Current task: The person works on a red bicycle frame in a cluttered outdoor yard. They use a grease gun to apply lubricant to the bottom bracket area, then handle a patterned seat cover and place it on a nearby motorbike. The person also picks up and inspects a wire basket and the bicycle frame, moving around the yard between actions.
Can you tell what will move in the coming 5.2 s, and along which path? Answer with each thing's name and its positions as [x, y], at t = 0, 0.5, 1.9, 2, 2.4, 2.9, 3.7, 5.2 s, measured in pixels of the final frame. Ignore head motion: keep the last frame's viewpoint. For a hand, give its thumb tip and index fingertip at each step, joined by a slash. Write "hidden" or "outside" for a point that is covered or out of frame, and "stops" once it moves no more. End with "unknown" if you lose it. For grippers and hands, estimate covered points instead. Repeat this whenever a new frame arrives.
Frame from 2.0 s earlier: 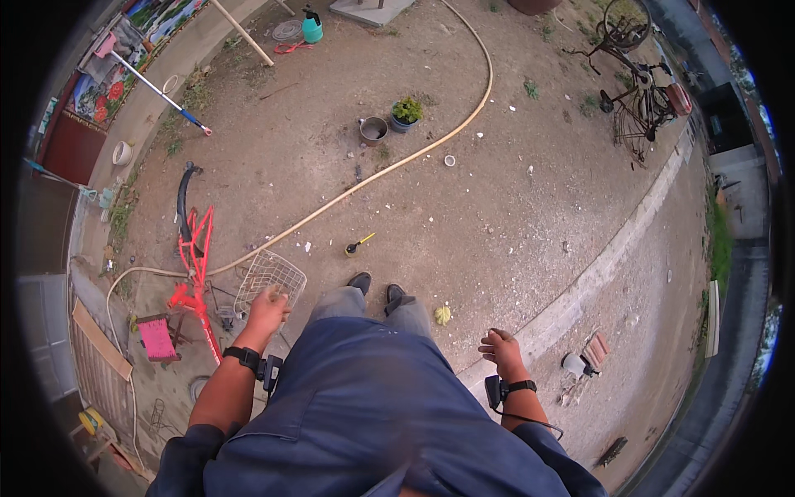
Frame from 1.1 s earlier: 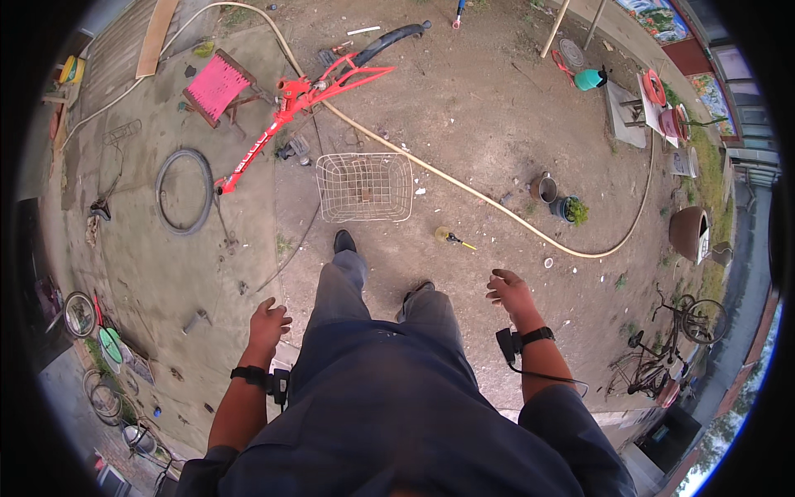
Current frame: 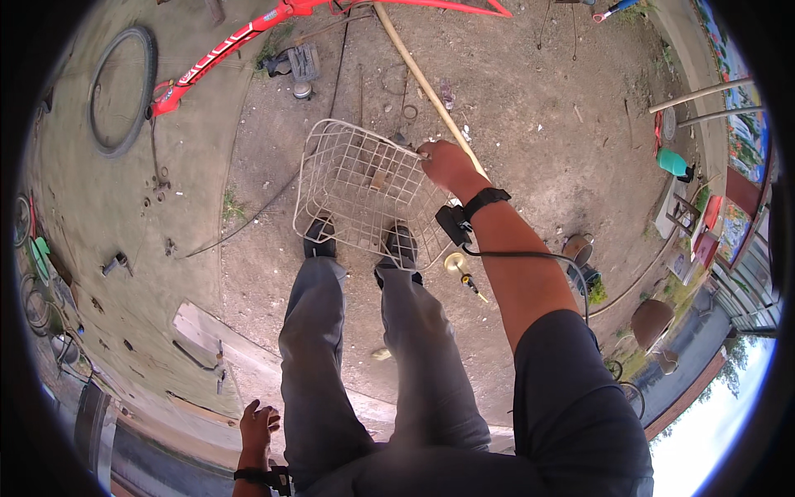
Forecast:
white wire bicycle basket: [370, 193] [312, 266] hidden hidden hidden hidden hidden hidden
left hand: [265, 408]/[257, 399] [292, 396]/[302, 346] unknown
right hand: [423, 169]/[419, 154] [422, 330]/[407, 293] unknown

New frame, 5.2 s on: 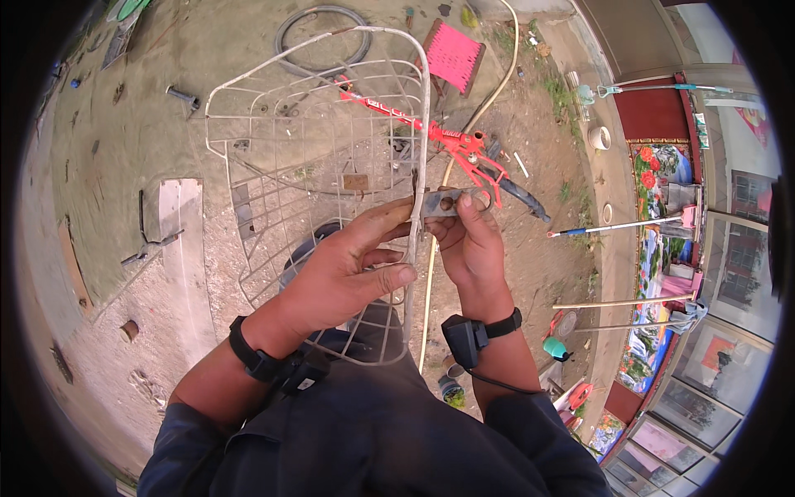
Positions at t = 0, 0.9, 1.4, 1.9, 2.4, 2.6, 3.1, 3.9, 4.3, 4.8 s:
white wire bicycle basket: [323, 186] [336, 193] [341, 192] [343, 193] [325, 197] [343, 197] [356, 201] [359, 205] [357, 205] [351, 205]
left hand: [410, 276]/[412, 205] [444, 294]/[435, 227] [420, 281]/[432, 242] [423, 268]/[422, 223] [393, 248]/[385, 188] [374, 241]/[371, 189] [360, 232]/[365, 193] [349, 232]/[354, 192] stops
right hand: [466, 197]/[449, 194] [477, 204]/[445, 200] [483, 206]/[453, 199] [485, 205]/[458, 199] [458, 203]/[442, 198] [438, 203]/[429, 202] [424, 207]/[416, 213] [413, 210]/[408, 216] [405, 216]/[404, 213] [407, 211]/[399, 215]

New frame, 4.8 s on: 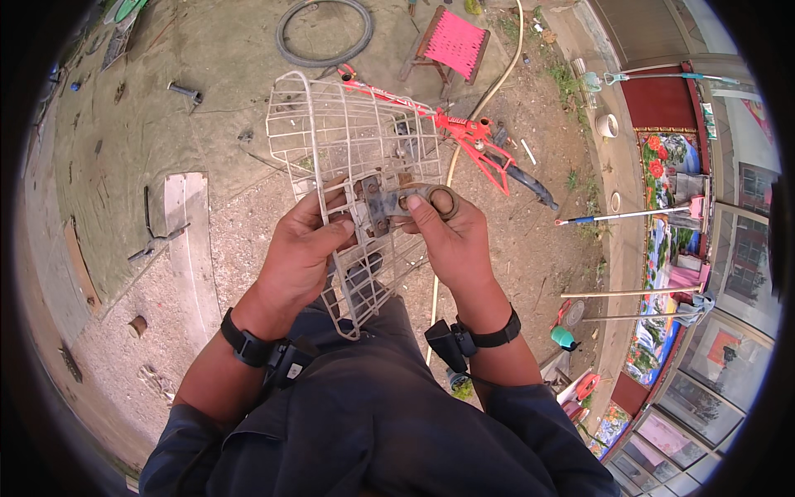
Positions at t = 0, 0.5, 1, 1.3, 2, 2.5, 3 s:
white wire bicycle basket: [354, 193] [355, 195] [349, 196] [349, 197] [333, 200] [273, 155] [165, 136]
left hand: [350, 225]/[354, 180] [346, 226]/[347, 181] [345, 228]/[346, 184] [345, 229]/[349, 185] [339, 242]/[348, 198] [246, 178]/[258, 147] [142, 164]/[145, 138]
right hand: [411, 198]/[404, 201] [407, 202]/[401, 190] [407, 202]/[399, 189] [407, 204]/[398, 190] [400, 223]/[393, 211] [334, 189]/[335, 177] [398, 140]/[395, 151]

